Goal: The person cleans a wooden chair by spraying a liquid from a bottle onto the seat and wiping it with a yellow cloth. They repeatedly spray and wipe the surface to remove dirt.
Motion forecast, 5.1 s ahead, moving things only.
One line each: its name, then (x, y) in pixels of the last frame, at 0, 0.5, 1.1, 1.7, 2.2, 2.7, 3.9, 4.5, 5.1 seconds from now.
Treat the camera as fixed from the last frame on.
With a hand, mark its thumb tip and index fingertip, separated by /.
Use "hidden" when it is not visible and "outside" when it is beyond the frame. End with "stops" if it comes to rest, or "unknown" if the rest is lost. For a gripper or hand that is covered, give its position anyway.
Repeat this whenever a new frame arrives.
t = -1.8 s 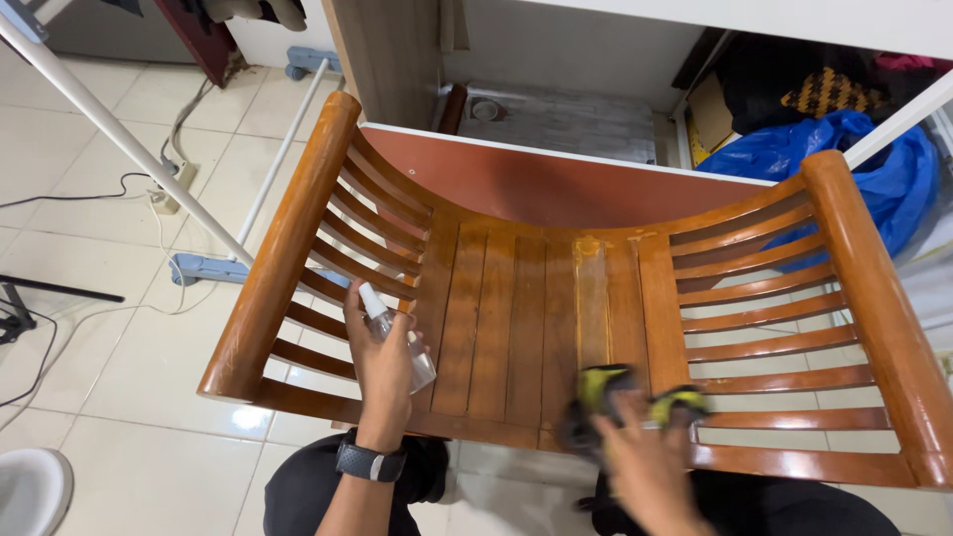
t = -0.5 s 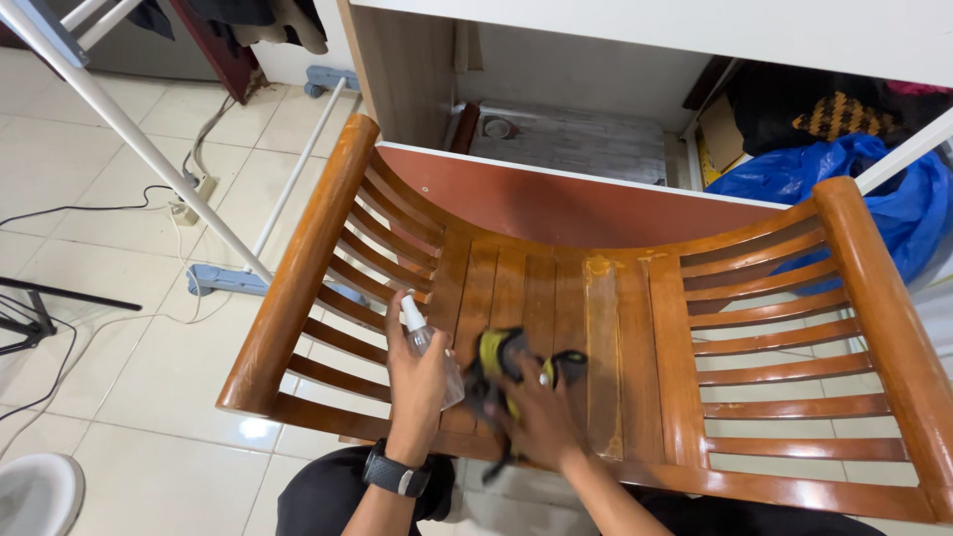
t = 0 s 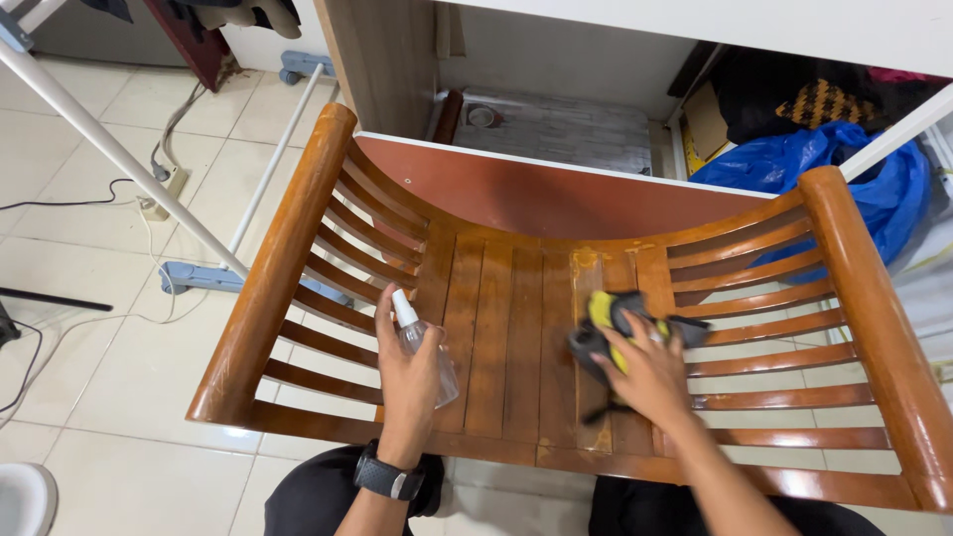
small clear spray bottle: (424, 348) (426, 342) (429, 338) (437, 333) (430, 339) (455, 349) (467, 367) (436, 357) (420, 348)
yellow and gray cloth: (622, 338) (575, 379) (514, 367) (549, 259) (694, 247) (602, 317) (659, 406) (701, 415) (598, 403)
left hand: (437, 335)/(393, 285) (439, 330)/(394, 283) (444, 324)/(401, 277) (450, 321)/(409, 273) (440, 329)/(400, 278) (468, 341)/(433, 283) (477, 356)/(449, 296) (448, 345)/(413, 287) (432, 338)/(391, 284)
right hand: (594, 362)/(599, 329) (564, 403)/(556, 366) (502, 395)/(496, 356) (519, 269)/(533, 242) (655, 260)/(678, 238) (568, 329)/(589, 303) (630, 441)/(643, 397) (658, 460)/(670, 405) (574, 433)/(568, 391)

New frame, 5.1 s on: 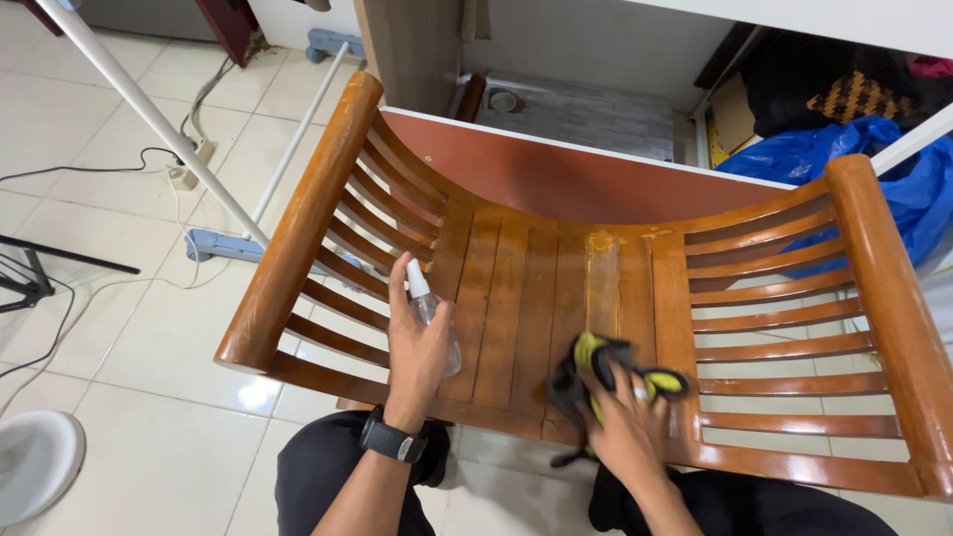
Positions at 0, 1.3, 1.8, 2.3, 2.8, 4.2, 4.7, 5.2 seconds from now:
small clear spray bottle: (432, 317) (388, 311) (389, 314) (396, 314) (401, 312) (415, 302) (410, 305) (412, 313)
yellow and gray cloth: (603, 384) (491, 351) (486, 399) (459, 350) (497, 275) (504, 221) (538, 312) (474, 383)
left hand: (444, 308)/(406, 254) (397, 290)/(350, 255) (398, 289)/(352, 258) (405, 295)/(357, 259) (412, 293)/(366, 254) (426, 285)/(382, 249) (421, 290)/(376, 250) (425, 294)/(381, 252)
right hand: (578, 411)/(574, 370) (472, 378)/(478, 334) (466, 426)/(465, 374) (431, 386)/(429, 329) (468, 294)/(487, 251) (485, 232)/(508, 196) (533, 341)/(526, 289) (472, 424)/(468, 361)

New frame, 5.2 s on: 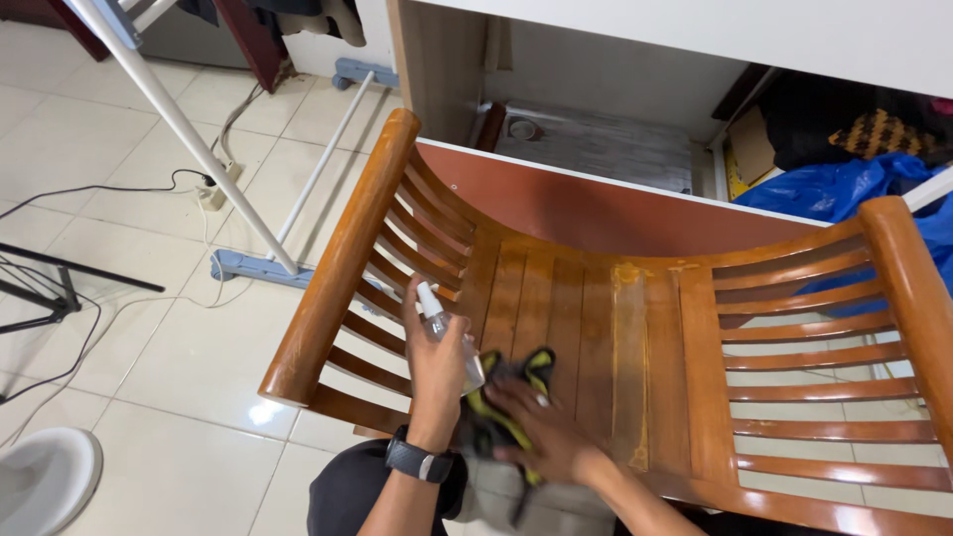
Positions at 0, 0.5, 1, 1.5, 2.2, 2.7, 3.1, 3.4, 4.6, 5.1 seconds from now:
small clear spray bottle: (448, 338) (456, 340) (455, 344) (488, 346) (515, 355) (558, 380) (523, 363) (485, 348) (469, 329) (471, 330)
yellow and gray cloth: (503, 409) (591, 358) (638, 424) (546, 412) (567, 397) (761, 400) (750, 401) (724, 390) (586, 395) (563, 295)
left hand: (463, 319)/(417, 276) (472, 323)/(428, 277) (469, 329)/(426, 283) (498, 336)/(452, 275) (526, 352)/(503, 286) (568, 386)/(564, 326) (535, 367)/(521, 310) (501, 351)/(476, 289) (481, 323)/(444, 265) (484, 322)/(446, 266)
right hand: (502, 452)/(497, 386) (565, 375)/(581, 333) (626, 459)/(623, 407) (529, 451)/(541, 393) (550, 427)/(565, 378) (724, 422)/(747, 381) (713, 421)/(735, 381) (679, 401)/(702, 365) (619, 421)/(586, 377) (559, 315)/(559, 283)

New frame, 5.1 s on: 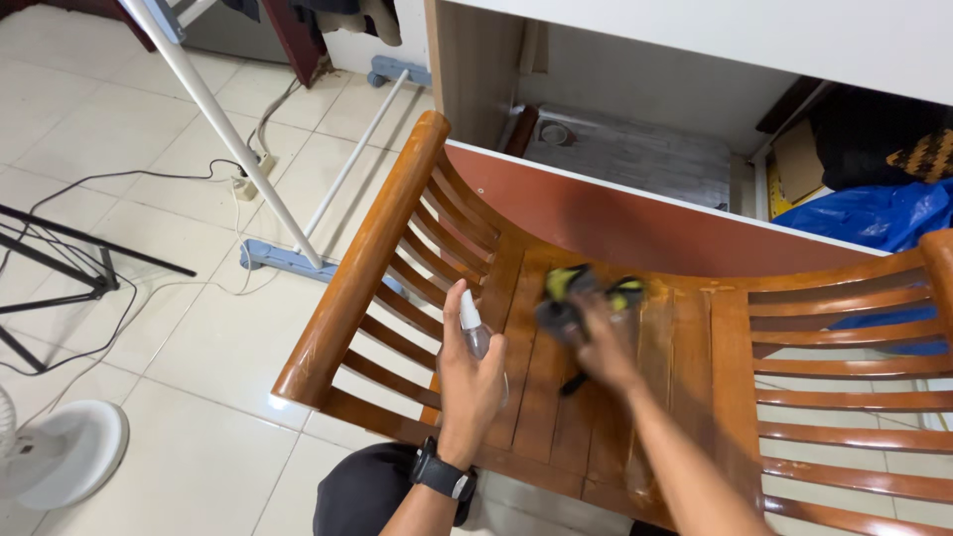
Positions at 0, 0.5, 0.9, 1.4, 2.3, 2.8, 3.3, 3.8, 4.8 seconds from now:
small clear spray bottle: (481, 345) (478, 343) (493, 340) (479, 344) (454, 338) (443, 338) (445, 351) (438, 355) (472, 355)
yellow and gray cloth: (579, 308) (695, 317) (562, 277) (731, 309) (589, 323) (493, 275) (548, 322) (571, 405) (494, 455)
left hand: (495, 338)/(459, 278) (491, 336)/(456, 276) (509, 336)/(477, 275) (492, 337)/(456, 277) (468, 325)/(420, 275) (456, 322)/(397, 281) (455, 329)/(405, 290) (446, 331)/(401, 298) (472, 333)/(432, 288)
right hand: (574, 329)/(575, 296) (691, 339)/(679, 310) (557, 298)/(561, 258) (701, 329)/(713, 292) (579, 344)/(581, 310) (485, 276)/(493, 254) (527, 329)/(543, 297) (561, 429)/(544, 385) (473, 454)/(479, 402)

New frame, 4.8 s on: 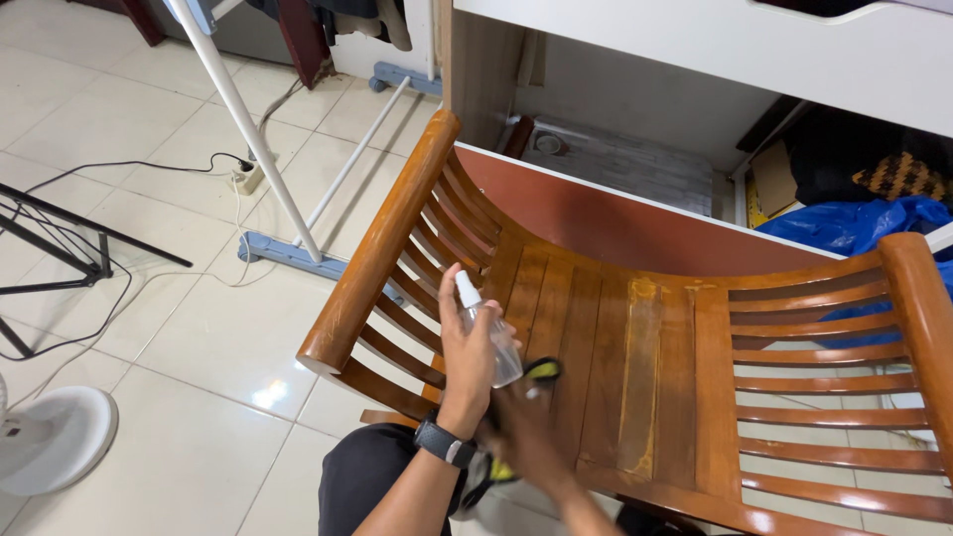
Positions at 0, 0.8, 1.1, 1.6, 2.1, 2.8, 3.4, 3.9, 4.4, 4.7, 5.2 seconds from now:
small clear spray bottle: (490, 329) (495, 346) (446, 329) (430, 328) (424, 323) (426, 316) (431, 311) (385, 372) (266, 429) (268, 427) (283, 433)
yellow and gray cloth: (503, 429) (404, 340) (513, 379) (485, 285) (545, 292) (537, 247) (507, 234) (410, 169) (412, 177) (374, 229) (415, 167)
left hand: (492, 307)/(455, 266) (502, 321)/(467, 268) (451, 303)/(412, 262) (443, 309)/(407, 263) (435, 302)/(392, 257) (437, 293)/(391, 252) (441, 290)/(398, 250) (397, 348)/(326, 320) (244, 404)/(153, 401) (248, 403)/(163, 398) (266, 407)/(189, 403)
right hand: (483, 428)/(490, 379) (392, 387)/(419, 324) (492, 408)/(497, 371) (468, 302)/(494, 263) (520, 294)/(542, 277) (520, 236)/(537, 228) (490, 222)/(507, 213) (393, 191)/(400, 164) (395, 199)/(397, 153) (363, 259)/(365, 221) (397, 170)/(414, 163)

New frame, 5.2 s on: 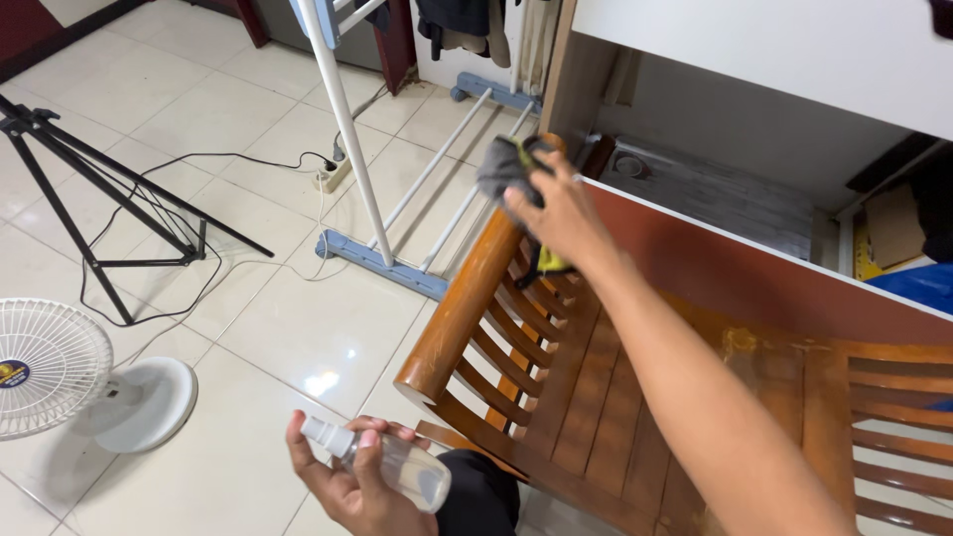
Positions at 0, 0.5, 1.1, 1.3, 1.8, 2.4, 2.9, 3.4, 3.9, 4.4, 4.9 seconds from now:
small clear spray bottle: (381, 459) (384, 452) (394, 458) (391, 471) (519, 426) (525, 388) (540, 388) (552, 384) (580, 383) (600, 396) (608, 395)
yellow and gray cloth: (523, 194) (438, 348) (514, 211) (458, 375) (558, 387) (546, 342) (648, 353) (605, 392) (629, 338) (707, 438) (619, 470)
left hand: (369, 430)/(295, 415) (370, 424)/(302, 411) (381, 430)/(305, 422) (379, 443)/(296, 441) (524, 403)/(443, 358) (533, 366)/(471, 326) (549, 365)/(497, 320) (562, 361)/(518, 314) (597, 369)/(559, 309) (615, 409)/(592, 319) (621, 410)/(612, 325)
right hand: (507, 196)/(520, 188) (435, 378)/(437, 331) (496, 238)/(508, 196) (447, 414)/(460, 361) (523, 451)/(528, 395) (529, 391)/(545, 349) (619, 351)/(643, 325) (610, 423)/(601, 377) (605, 351)/(622, 312) (688, 469)/(682, 423) (609, 519)/(601, 465)

